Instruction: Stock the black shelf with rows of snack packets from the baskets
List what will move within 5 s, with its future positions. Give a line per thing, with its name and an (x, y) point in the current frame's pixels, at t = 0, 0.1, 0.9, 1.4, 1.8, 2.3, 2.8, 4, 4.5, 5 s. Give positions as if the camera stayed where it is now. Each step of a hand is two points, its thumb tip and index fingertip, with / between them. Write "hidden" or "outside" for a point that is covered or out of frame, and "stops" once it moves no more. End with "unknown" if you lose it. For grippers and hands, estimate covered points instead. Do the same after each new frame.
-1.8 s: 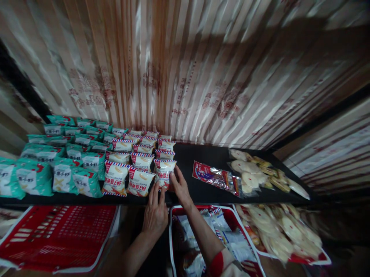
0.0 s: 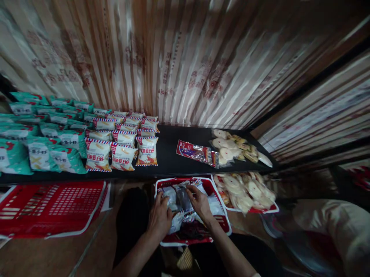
white snack packet with striped edges: (184, 197) (185, 197) (191, 196) (188, 201) (186, 199) (199, 194) (200, 165) (175, 125) (167, 124) (166, 124)
left hand: (166, 208)/(170, 199) (174, 215)/(176, 203) (174, 207)/(174, 205) (182, 196)/(181, 195) (186, 198)/(180, 191) (194, 198)/(193, 189) (197, 171)/(197, 156) (178, 139)/(175, 130) (174, 137)/(171, 131) (174, 138)/(171, 134)
right hand: (187, 190)/(185, 188) (187, 197)/(188, 190) (195, 199)/(194, 189) (195, 199)/(185, 202) (200, 197)/(195, 189) (199, 198)/(191, 185) (206, 172)/(201, 168) (177, 129)/(176, 130) (170, 125)/(170, 125) (168, 124)/(169, 125)

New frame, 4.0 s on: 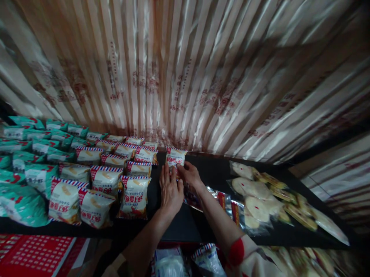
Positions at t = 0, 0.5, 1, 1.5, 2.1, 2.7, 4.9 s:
white snack packet with striped edges: (175, 158) (168, 154) (166, 154) stops
white snack packet with striped edges: hidden hidden hidden hidden outside outside (167, 183)
left hand: (178, 180)/(175, 166) (174, 175)/(171, 164) (174, 176)/(171, 168) (172, 186)/(177, 183) outside/(179, 274) outside (170, 222)/(168, 198)
right hand: (178, 164)/(178, 164) (171, 155)/(172, 154) (169, 154)/(170, 154) (178, 160)/(181, 154) outside/(176, 269) outside/(174, 276) unknown

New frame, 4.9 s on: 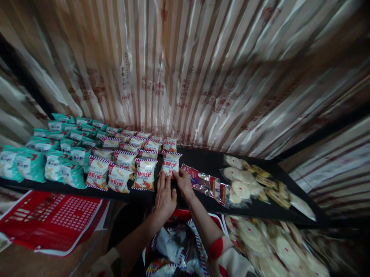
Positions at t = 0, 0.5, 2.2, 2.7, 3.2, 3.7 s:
white snack packet with striped edges: (170, 164) (166, 155) (160, 183) stops
white snack packet with striped edges: hidden hidden (166, 271) (172, 257) (168, 242) (172, 209)
left hand: (172, 191)/(170, 175) (169, 183)/(168, 171) outside/(163, 271) outside/(174, 268) (155, 274)/(164, 265) (158, 243)/(169, 229)

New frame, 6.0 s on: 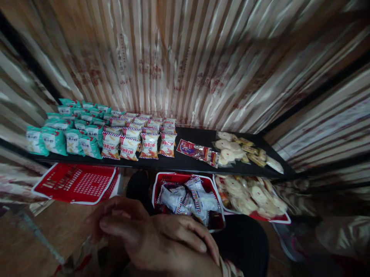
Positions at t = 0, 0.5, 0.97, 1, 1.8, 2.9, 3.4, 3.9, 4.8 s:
white snack packet with striped edges: (172, 197) (168, 195) (170, 196) (171, 197) (175, 191) (178, 160) (171, 150) stops
right hand: (96, 221)/(80, 222) (173, 191)/(172, 189) (174, 193)/(175, 194) (174, 191)/(175, 193) (181, 178)/(182, 187) (177, 168)/(178, 163) (171, 158)/(172, 152) (170, 157)/(174, 150) (179, 141)/(177, 140)

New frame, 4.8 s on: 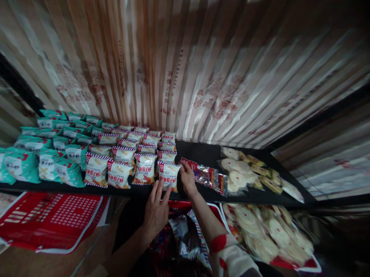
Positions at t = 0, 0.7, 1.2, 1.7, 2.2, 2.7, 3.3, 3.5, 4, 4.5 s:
white snack packet with striped edges: (168, 175) (169, 176) (168, 173) (169, 174) (168, 174) (168, 174) (167, 166) stops
flat red and clear snack pack: (205, 176) (205, 176) (205, 176) (205, 176) (205, 176) (205, 176) (205, 176) (205, 176) (202, 175) (206, 168)
left hand: (163, 202)/(171, 187) (164, 196)/(172, 184) (164, 194)/(172, 181) (164, 194)/(171, 181) (164, 194)/(171, 181) (163, 193)/(170, 180) (165, 197)/(169, 183) (166, 196)/(169, 182) (167, 206)/(174, 194) (167, 218)/(177, 209)
right hand: (180, 163)/(176, 160) (174, 156)/(172, 155) (175, 152)/(174, 152) (170, 154)/(171, 158) (174, 151)/(175, 153) (177, 166)/(178, 162) (169, 168)/(173, 159) (167, 170)/(171, 161) (196, 184)/(192, 179) (202, 177)/(201, 169)

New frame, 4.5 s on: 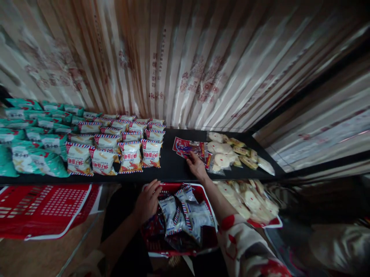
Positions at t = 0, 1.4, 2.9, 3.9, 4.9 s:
white snack packet with striped edges: (171, 214) (179, 220) (159, 181) (155, 165) (152, 164)
left hand: (154, 197)/(163, 189) (170, 221)/(170, 211) (147, 195)/(146, 186) (140, 161)/(125, 151) (137, 159)/(126, 149)
right hand: (188, 160)/(187, 152) (189, 214)/(184, 202) (157, 189)/(158, 180) (154, 172)/(157, 166) (151, 170)/(154, 164)

